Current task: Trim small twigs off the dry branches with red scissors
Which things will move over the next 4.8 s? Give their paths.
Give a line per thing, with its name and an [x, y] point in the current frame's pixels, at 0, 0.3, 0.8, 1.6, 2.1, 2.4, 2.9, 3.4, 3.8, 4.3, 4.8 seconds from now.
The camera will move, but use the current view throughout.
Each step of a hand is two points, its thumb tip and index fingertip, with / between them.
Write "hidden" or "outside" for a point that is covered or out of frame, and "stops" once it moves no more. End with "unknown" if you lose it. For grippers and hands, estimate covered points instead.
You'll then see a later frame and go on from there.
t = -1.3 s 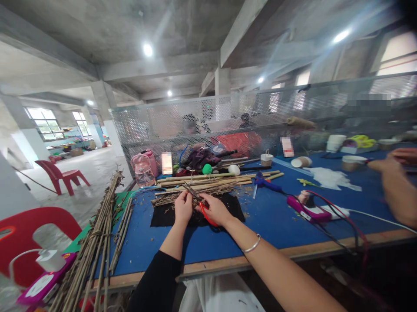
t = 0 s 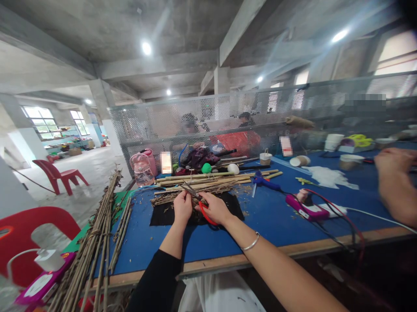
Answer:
red and yellow handled scissors: [199, 204] [200, 204] [217, 193] [223, 184] [246, 201] [249, 206] [252, 202] stops
left hand: [189, 193]/[194, 196] [189, 192]/[193, 193] [185, 196]/[184, 194] [188, 194]/[188, 192] [192, 191]/[192, 194] [189, 187]/[189, 188] [190, 186]/[190, 188] [193, 182]/[194, 184] [197, 176]/[198, 177] [191, 173]/[193, 176] [196, 181]/[198, 184]
right hand: [197, 207]/[197, 194] [197, 207]/[196, 196] [210, 192]/[211, 185] [219, 188]/[224, 183] [245, 202]/[247, 198] [253, 210]/[249, 206] [202, 186]/[200, 186] [200, 179]/[199, 182] [201, 179]/[202, 171] [214, 174]/[215, 162] [206, 180]/[204, 182]

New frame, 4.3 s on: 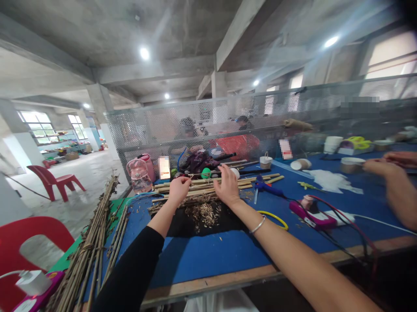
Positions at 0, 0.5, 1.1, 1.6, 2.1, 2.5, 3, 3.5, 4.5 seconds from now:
red and yellow handled scissors: [263, 215] [263, 215] [263, 215] [263, 215] [263, 215] [263, 215] [263, 215] [250, 221] [220, 228]
thin dry branch with side twigs: [201, 176] [201, 185] [205, 188] [211, 195] [222, 191] [223, 194] [201, 211] [190, 218] [195, 207]
thin dry twig: hidden hidden [199, 185] [193, 168] [170, 160] [190, 187] hidden hidden hidden
left hand: [190, 180]/[192, 182] [195, 189]/[198, 191] [202, 188]/[203, 192] [193, 171]/[195, 172] [173, 161]/[177, 163] [192, 191]/[192, 188] [203, 203]/[203, 204] [194, 206]/[191, 209] [197, 212]/[195, 213]
right hand: [214, 181]/[215, 168] [206, 188]/[204, 190] [211, 189]/[209, 189] [209, 187]/[209, 189] [221, 189]/[219, 193] [221, 191]/[219, 192] [203, 194]/[204, 192] [252, 220]/[253, 211] [223, 208]/[219, 224]

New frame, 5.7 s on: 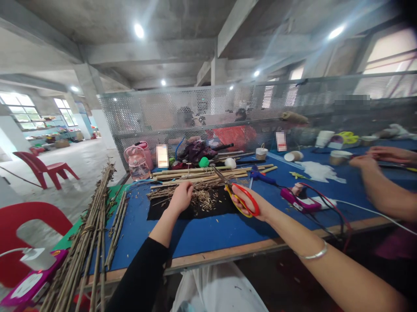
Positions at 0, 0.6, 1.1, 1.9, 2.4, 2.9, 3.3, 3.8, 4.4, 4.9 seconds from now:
red and yellow handled scissors: [235, 192] [242, 189] [216, 193] [220, 200] stops
left hand: [194, 188]/[195, 189] [203, 190]/[202, 191] [192, 186]/[191, 190] [192, 190]/[191, 191] stops
right hand: [232, 187]/[227, 191] [237, 187]/[238, 194] [210, 197]/[210, 189] [212, 203]/[213, 193] [212, 205]/[213, 194] [213, 205]/[212, 196] [212, 205]/[212, 197] [213, 204]/[213, 194] [212, 205]/[212, 195] [212, 204]/[212, 198]

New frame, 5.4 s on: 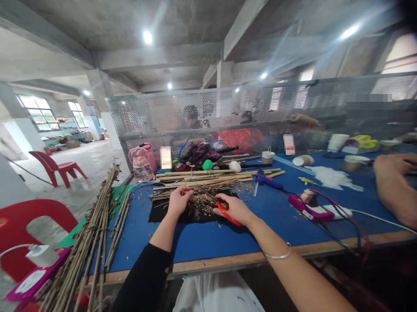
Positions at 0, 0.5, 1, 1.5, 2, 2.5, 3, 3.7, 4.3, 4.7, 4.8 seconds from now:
red and yellow handled scissors: [221, 207] [220, 207] [220, 208] [220, 208] [221, 205] [221, 206] [220, 208] [207, 187] [210, 184] [218, 195] [221, 197]
thin dry branch with side twigs: [190, 185] [191, 186] [191, 185] [190, 185] [191, 185] [191, 186] [191, 186] [196, 192] [196, 191] [190, 187] [190, 186]
left hand: [193, 192]/[191, 191] [195, 193]/[193, 193] [196, 194]/[193, 193] [195, 193]/[192, 193] [195, 193]/[192, 192] [196, 193]/[191, 196] [196, 193]/[191, 195] [200, 196]/[196, 195] [198, 194]/[199, 197] [193, 191]/[194, 196] [192, 191]/[194, 196]
right hand: [214, 210]/[215, 200] [214, 211]/[214, 203] [214, 211]/[215, 204] [213, 212]/[215, 202] [215, 210]/[216, 199] [213, 210]/[215, 201] [213, 212]/[214, 203] [197, 191]/[202, 188] [201, 189]/[205, 185] [209, 185]/[210, 195] [212, 189]/[214, 201]

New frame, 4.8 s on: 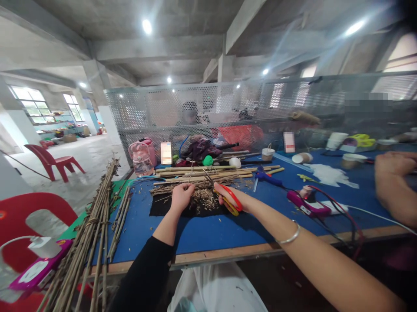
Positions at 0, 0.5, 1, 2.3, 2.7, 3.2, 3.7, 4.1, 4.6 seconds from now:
red and yellow handled scissors: [222, 192] [219, 199] [220, 200] [221, 184] [209, 190] [207, 194] stops
left hand: [194, 186]/[195, 191] [199, 190]/[199, 194] [198, 189]/[200, 193] [193, 175]/[194, 176] [198, 183]/[197, 183] [204, 188]/[202, 189] [203, 188]/[200, 189] [202, 188]/[202, 189] [202, 190]/[203, 192]
right hand: [214, 184]/[215, 196] [209, 191]/[213, 204] [210, 191]/[215, 205] [215, 188]/[214, 181] [202, 194]/[204, 182] [201, 200]/[204, 184] [203, 200]/[203, 188] [203, 199]/[203, 189] [200, 201]/[203, 188]

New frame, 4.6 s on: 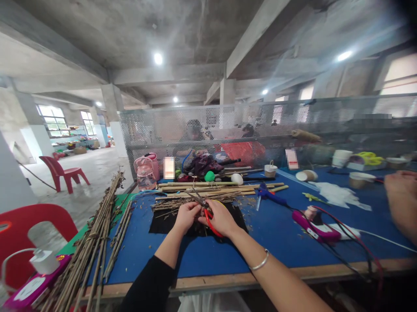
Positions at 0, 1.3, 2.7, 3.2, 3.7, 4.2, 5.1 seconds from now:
right hand: [200, 219]/[203, 205] [202, 215]/[204, 208] [203, 215]/[203, 208] [203, 214]/[204, 206] [201, 216]/[205, 203] [204, 210]/[209, 198] [201, 216]/[204, 201]

